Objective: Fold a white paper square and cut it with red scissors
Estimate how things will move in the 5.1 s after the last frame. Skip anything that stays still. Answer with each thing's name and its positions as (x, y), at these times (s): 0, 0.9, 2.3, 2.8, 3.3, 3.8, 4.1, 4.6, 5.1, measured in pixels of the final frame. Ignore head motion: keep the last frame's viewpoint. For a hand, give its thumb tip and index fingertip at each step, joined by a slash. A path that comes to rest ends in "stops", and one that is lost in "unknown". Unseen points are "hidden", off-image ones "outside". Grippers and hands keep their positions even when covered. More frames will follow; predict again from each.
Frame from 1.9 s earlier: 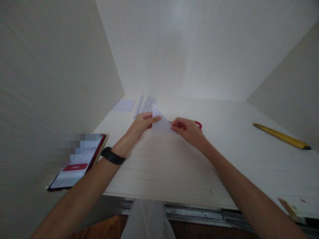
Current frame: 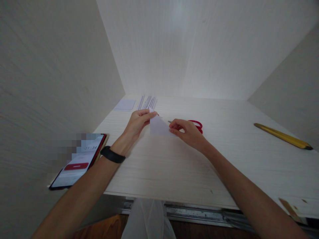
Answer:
white paper square: (159, 125) (158, 126) (167, 122) (166, 125) (166, 125) (167, 127) (165, 130) (168, 117) (171, 119)
left hand: (159, 113)/(157, 116) (156, 110)/(154, 113) (163, 116)/(166, 116) (167, 121)/(167, 122) (168, 121)/(168, 121) (167, 122)/(167, 119) (168, 125)/(170, 117) (162, 112)/(166, 117) (167, 118)/(167, 120)
right hand: (170, 130)/(171, 131) (170, 131)/(171, 132) (172, 123)/(172, 123) (170, 124)/(171, 124) (169, 125)/(171, 125) (175, 119)/(173, 114) (171, 124)/(169, 122) (174, 120)/(175, 122) (173, 121)/(176, 122)

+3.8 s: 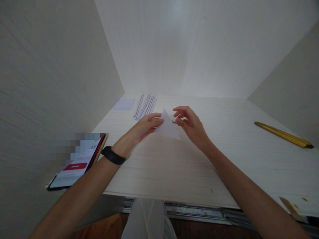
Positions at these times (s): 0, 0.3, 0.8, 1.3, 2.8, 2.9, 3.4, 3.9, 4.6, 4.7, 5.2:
white paper square: (167, 126) (165, 130) (168, 116) (171, 118) (168, 121) (169, 121) (171, 119) (173, 118) (172, 126) (172, 127) (169, 133)
left hand: (167, 121)/(167, 118) (168, 124)/(170, 116) (162, 111)/(166, 116) (167, 117)/(167, 119) (170, 124)/(168, 120) (170, 123)/(169, 119) (170, 120)/(168, 115) (167, 118)/(165, 117) (168, 120)/(168, 116) stops
right hand: (175, 118)/(173, 113) (171, 123)/(169, 121) (174, 119)/(176, 121) (173, 120)/(176, 121) (172, 123)/(173, 120) (173, 122)/(173, 120) (174, 119)/(177, 117) (177, 117)/(173, 120) (172, 127)/(171, 126) (172, 126)/(171, 127) (168, 129)/(168, 127)

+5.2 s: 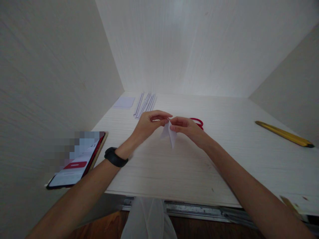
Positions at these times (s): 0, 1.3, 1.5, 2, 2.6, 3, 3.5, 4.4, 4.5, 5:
white paper square: (169, 132) (177, 121) (177, 121) (174, 116) (174, 116) (174, 116) (172, 115) stops
left hand: (170, 121)/(171, 117) (174, 131)/(173, 128) (172, 132)/(173, 129) (172, 128)/(170, 126) (172, 127)/(170, 125) (172, 127)/(169, 126) (172, 128)/(171, 125) (171, 126)/(168, 127) stops
right hand: (169, 128)/(169, 126) (177, 115)/(181, 117) (177, 116)/(181, 117) (172, 119)/(175, 119) (170, 124)/(172, 124) (171, 123)/(173, 125) (171, 123)/(174, 125) (172, 122)/(175, 124) (172, 122)/(175, 124) (172, 122)/(174, 122)

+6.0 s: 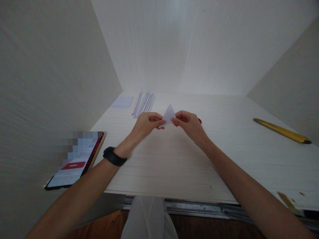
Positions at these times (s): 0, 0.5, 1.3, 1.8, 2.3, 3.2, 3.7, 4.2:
white paper square: (169, 116) (169, 115) (169, 116) (169, 116) (171, 117) (174, 120) stops
left hand: (168, 122)/(166, 122) (168, 122)/(165, 121) (170, 126)/(167, 124) (170, 127)/(167, 126) (170, 127)/(167, 126) (172, 131)/(169, 130) stops

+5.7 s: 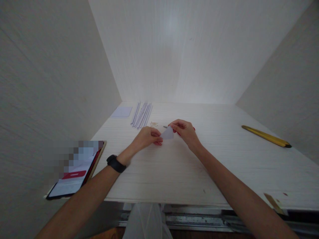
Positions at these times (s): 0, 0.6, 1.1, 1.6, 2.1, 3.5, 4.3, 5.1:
white paper square: (167, 133) (167, 131) (166, 128) (166, 126) (166, 126) (161, 131) (159, 126) (159, 128)
left hand: (164, 141)/(163, 140) (165, 139)/(163, 137) (164, 136)/(162, 135) (164, 133)/(163, 132) (162, 129)/(164, 131) (160, 127)/(158, 126) (159, 126)/(154, 131) (160, 126)/(157, 130)
right hand: (170, 125)/(169, 127) (169, 127)/(172, 128) (168, 128)/(172, 130) (170, 128)/(173, 129) (170, 127)/(172, 127) (167, 133)/(167, 129) stops

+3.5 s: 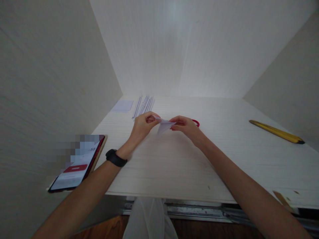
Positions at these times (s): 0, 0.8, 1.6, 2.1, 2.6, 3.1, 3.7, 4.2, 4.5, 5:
left hand: (162, 121)/(161, 119) (162, 120)/(156, 125) (162, 120)/(160, 124) (165, 123)/(166, 123) (167, 118)/(165, 126) (165, 127)/(169, 123) (167, 128)/(167, 124) (167, 128)/(167, 124) (168, 127)/(167, 124) (166, 124)/(166, 122)
right hand: (170, 127)/(170, 122) (168, 126)/(168, 122) (168, 127)/(168, 124) (171, 124)/(170, 124) (172, 125)/(174, 126) (171, 122)/(175, 123) (171, 119)/(174, 120) (172, 117)/(174, 118) (172, 117)/(174, 120) (177, 114)/(167, 121)

